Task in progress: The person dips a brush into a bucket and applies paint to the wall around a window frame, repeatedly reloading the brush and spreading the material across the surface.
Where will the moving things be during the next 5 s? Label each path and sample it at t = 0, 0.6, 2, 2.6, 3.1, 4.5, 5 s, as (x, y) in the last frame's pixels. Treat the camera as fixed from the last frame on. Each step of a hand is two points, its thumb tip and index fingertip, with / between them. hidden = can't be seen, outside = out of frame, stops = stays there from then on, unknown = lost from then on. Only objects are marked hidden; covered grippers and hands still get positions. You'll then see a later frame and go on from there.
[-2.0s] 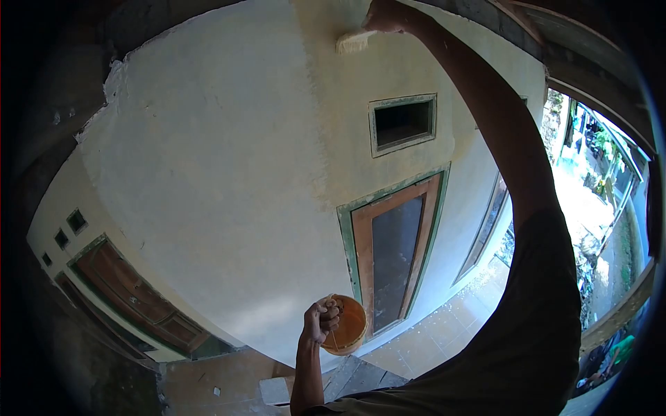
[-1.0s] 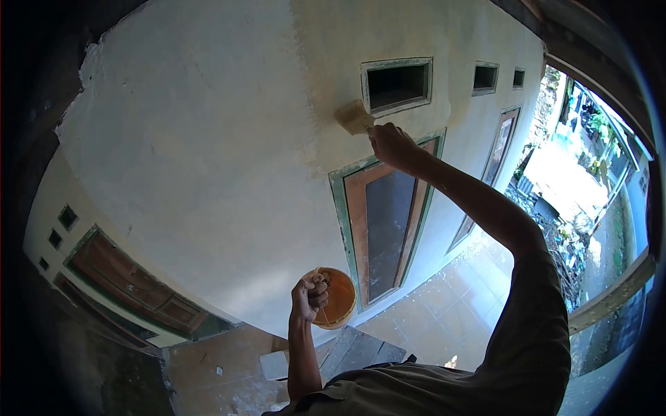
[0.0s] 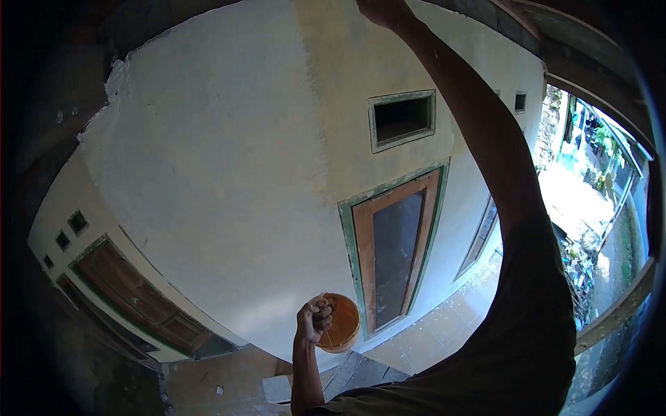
wide paint brush: (354, 145) (352, 122) (340, 34) (378, 253) (357, 310) (355, 321) (346, 326)
small orange paint bucket: (335, 322) (334, 324) (336, 324) (335, 324) (335, 322) (334, 322) (320, 323)
left hand: (317, 307)/(321, 305) (317, 308)/(322, 307) (320, 309)/(324, 308) (321, 311)/(326, 310) (325, 312)/(326, 314) (325, 313)/(327, 315) (315, 313)/(315, 317)
right hand: (359, 3)/(368, 4) (367, 149)/(368, 147) (353, 53)/(353, 47) (391, 262)/(391, 258) (374, 312)/(372, 303) (369, 321)/(371, 316) (369, 330)/(367, 327)

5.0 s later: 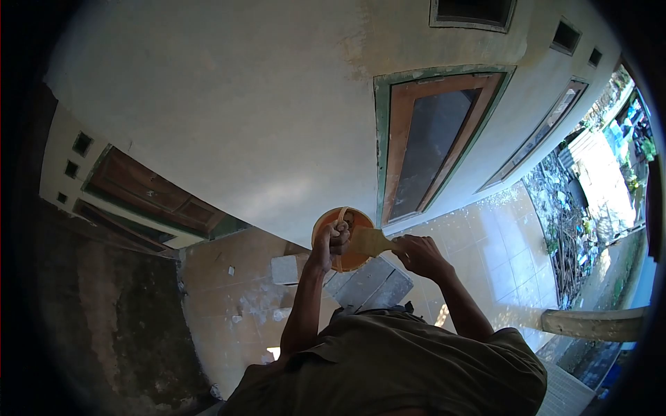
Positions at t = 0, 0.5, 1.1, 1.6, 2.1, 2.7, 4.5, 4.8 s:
wide paint brush: (371, 242) (360, 237) hidden hidden (377, 119) hidden hidden outside
small orange paint bucket: (343, 239) (331, 231) (313, 223) (308, 224) (312, 229) (320, 243) hidden (350, 248)
left hand: (338, 226)/(338, 232) (322, 219)/(325, 219) (301, 207)/(304, 205) (295, 207)/(297, 207) (297, 212)/(305, 212) (307, 225)/(311, 225) unknown

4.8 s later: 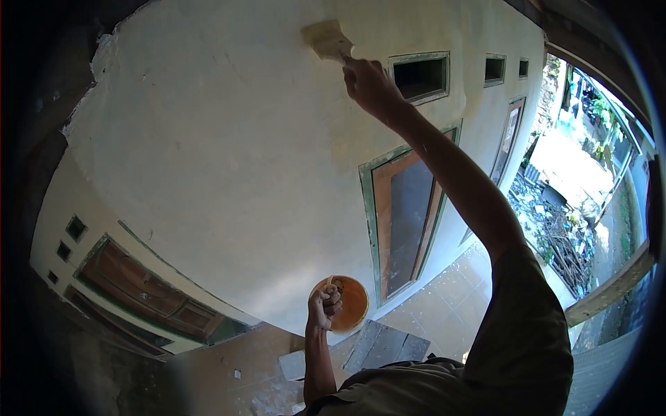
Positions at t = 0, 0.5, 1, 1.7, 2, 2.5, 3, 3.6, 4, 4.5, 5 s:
wide paint brush: (330, 42) (375, 256) (361, 291) (349, 289) (350, 290) (369, 294) (371, 297) outside outside (316, 21) (354, 146)
small orange paint bucket: (341, 305) (340, 300) (344, 300) (343, 300) (343, 301) (342, 299) (344, 298) (327, 301) (331, 303) stops
left hand: (326, 294)/(328, 293) (329, 293)/(331, 293) (335, 290)/(334, 292) (335, 279)/(341, 288) (336, 282)/(339, 288) (339, 283)/(336, 289) (334, 284)/(333, 286) (316, 286)/(316, 287) (316, 289)/(316, 289) (320, 287)/(322, 287) (321, 290)/(323, 290)
right hand: (347, 73)/(346, 65) (397, 262)/(395, 252) (375, 291)/(373, 281) (366, 292)/(364, 287) (366, 294)/(364, 289) (388, 291)/(385, 287) (397, 298)/(391, 287) (360, 32)/(356, 19) outside (334, 41)/(336, 36) (375, 171)/(372, 163)

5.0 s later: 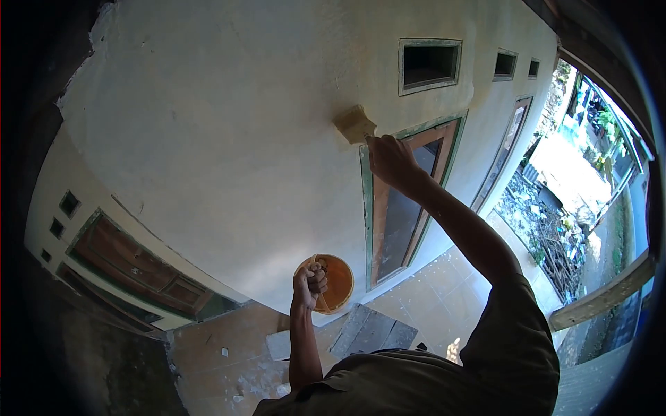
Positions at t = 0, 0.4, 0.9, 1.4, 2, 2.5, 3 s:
wide paint brush: (356, 125) (353, 131) hidden hidden (359, 150) (341, 25) hidden
small orange paint bucket: (326, 284) (328, 289) (331, 287) (334, 286) (336, 287) stops
right hand: (376, 152)/(373, 143) (374, 128)/(374, 125) unknown

